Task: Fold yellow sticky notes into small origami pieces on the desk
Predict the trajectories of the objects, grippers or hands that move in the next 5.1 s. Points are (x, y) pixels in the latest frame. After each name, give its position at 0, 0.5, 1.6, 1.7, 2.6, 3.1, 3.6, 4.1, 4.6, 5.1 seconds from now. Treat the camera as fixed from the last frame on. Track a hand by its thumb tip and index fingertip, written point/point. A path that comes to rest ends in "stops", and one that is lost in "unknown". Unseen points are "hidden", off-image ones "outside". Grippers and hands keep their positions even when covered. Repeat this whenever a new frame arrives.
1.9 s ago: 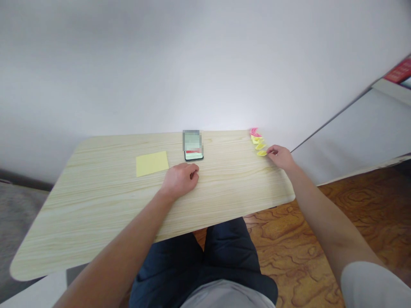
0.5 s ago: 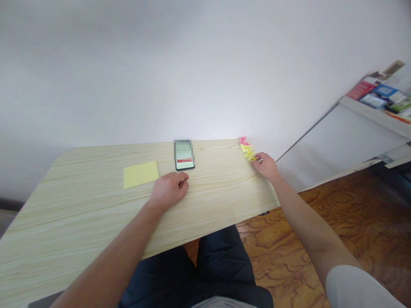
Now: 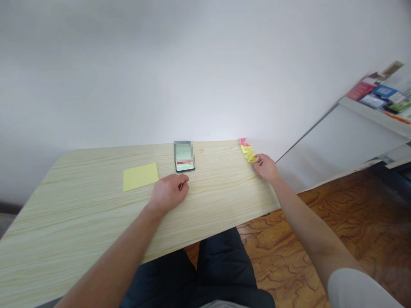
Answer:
yellow sticky note sheet: (141, 177) (141, 177) (141, 177) (143, 176) (185, 202) (189, 212) (188, 215) (187, 214) (187, 211) (185, 211)
left hand: (186, 183)/(188, 182) (172, 178)/(175, 173) (142, 184)/(143, 182) (142, 183)/(143, 184) (181, 217)/(186, 214) (182, 229)/(189, 223) (177, 228)/(183, 220) (184, 227)/(187, 227) (179, 224)/(175, 208) (176, 221)/(174, 208)
right hand: (254, 164)/(254, 157) (231, 172)/(231, 172) (161, 184)/(161, 178) (161, 184)/(162, 179) (200, 214)/(194, 209) (204, 223)/(199, 223) (207, 222)/(200, 223) (203, 225)/(197, 215) (201, 208)/(193, 195) (197, 207)/(190, 196)

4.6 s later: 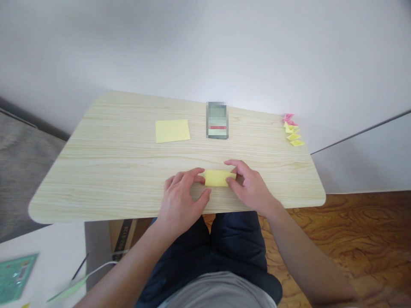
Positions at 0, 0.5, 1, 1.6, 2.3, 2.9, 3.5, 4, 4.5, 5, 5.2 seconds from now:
yellow sticky note sheet: (218, 178) (215, 178) (216, 179) (216, 179) (216, 179) (217, 178) (219, 176) (218, 155) (217, 145) stops
left hand: (206, 189)/(205, 172) (204, 185)/(203, 171) (205, 182)/(205, 173) (206, 183)/(202, 174) (207, 182)/(203, 186) (211, 186)/(207, 179) (215, 176)/(211, 175) (211, 154)/(209, 151) (211, 139)/(209, 137) (214, 144)/(214, 142) (215, 146)/(215, 142)
right hand: (232, 179)/(225, 163) (227, 177)/(221, 164) (227, 179)/(222, 170) (227, 179)/(222, 172) (227, 178)/(222, 173) (228, 178)/(223, 172) (228, 178)/(225, 173) (219, 149)/(217, 147) (219, 138)/(218, 139) (219, 138)/(221, 142) (218, 137)/(221, 142)

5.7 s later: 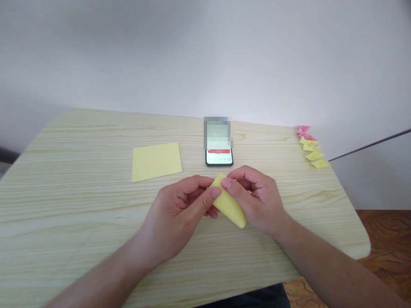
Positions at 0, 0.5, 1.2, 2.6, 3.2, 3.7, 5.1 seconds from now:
yellow sticky note sheet: (228, 201) (225, 192) (228, 199) (229, 202) (229, 204) (229, 203) (223, 190)
left hand: (222, 192)/(226, 188) (216, 184)/(217, 184) (217, 193)/(219, 189) (218, 194)/(221, 193) (217, 194)/(221, 193) (217, 195)/(221, 194) (211, 188)/(205, 203)
right hand: (225, 185)/(226, 188) (227, 184)/(228, 175) (227, 185)/(225, 182) (227, 188)/(226, 183) (226, 187)/(227, 185) (226, 189)/(226, 185) (226, 187)/(225, 190)

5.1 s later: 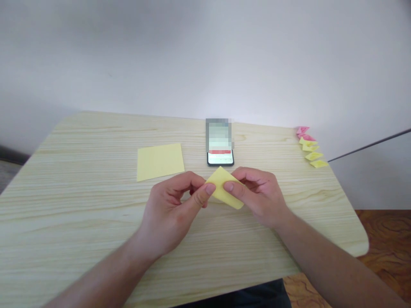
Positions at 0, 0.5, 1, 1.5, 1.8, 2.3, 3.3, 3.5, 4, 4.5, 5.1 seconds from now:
yellow sticky note sheet: (224, 188) (223, 192) (226, 188) (223, 183) (225, 187) (228, 188) (229, 186) (229, 186) (227, 187) (227, 190) (222, 176)
left hand: (213, 187)/(207, 201) (210, 186)/(208, 190) (216, 188)/(214, 195) (213, 186)/(210, 193) (215, 188)/(214, 193) (218, 189)/(217, 201) (217, 189)/(217, 197) (217, 188)/(218, 197) (216, 189)/(215, 196) (219, 190)/(217, 199) (216, 185)/(212, 201)
right hand: (227, 185)/(226, 189) (228, 188)/(227, 188) (233, 182)/(232, 180) (236, 178)/(231, 181) (232, 180)/(230, 187) (234, 177)/(233, 187) (234, 176)/(233, 185) (234, 176)/(233, 185) (236, 176)/(234, 186) (236, 173)/(231, 184) (222, 188)/(216, 183)

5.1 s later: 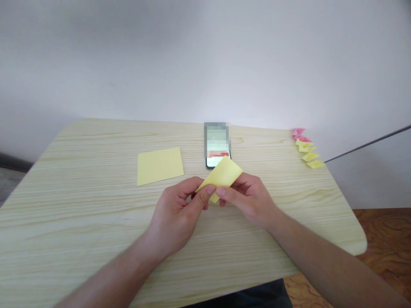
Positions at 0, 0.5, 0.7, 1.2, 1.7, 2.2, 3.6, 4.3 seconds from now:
yellow sticky note sheet: (220, 179) (219, 178) (220, 179) (219, 181) (221, 175) (227, 185) (221, 211) (218, 208)
left hand: (215, 188)/(211, 204) (213, 188)/(207, 207) (213, 188)/(207, 206) (214, 190)/(209, 207) (213, 189)/(209, 199) (212, 191)/(207, 206) (192, 224)/(205, 211) (194, 237)/(208, 220)
right hand: (220, 191)/(215, 186) (226, 183)/(223, 193) (228, 182)/(224, 194) (236, 172)/(230, 190) (238, 167)/(232, 181) (229, 180)/(226, 180) (214, 205)/(221, 209) (212, 258)/(210, 218)

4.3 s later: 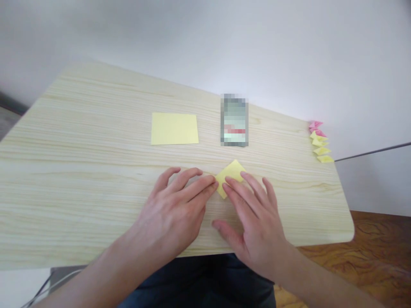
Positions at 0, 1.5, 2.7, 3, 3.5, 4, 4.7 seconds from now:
yellow sticky note sheet: (231, 179) (231, 190) (255, 171) (243, 160) (231, 150) (238, 158) (241, 162)
left hand: (204, 201)/(219, 188) (210, 211)/(222, 197) (240, 181)/(240, 165) (249, 142)/(241, 145) (232, 145)/(227, 145) (240, 164)/(241, 155) (239, 154)/(241, 152)
right hand: (220, 220)/(223, 186) (219, 231)/(228, 180) (268, 188)/(256, 179) (263, 169)/(252, 159) (249, 161)/(245, 152) (253, 157)/(252, 152) (251, 156)/(246, 153)

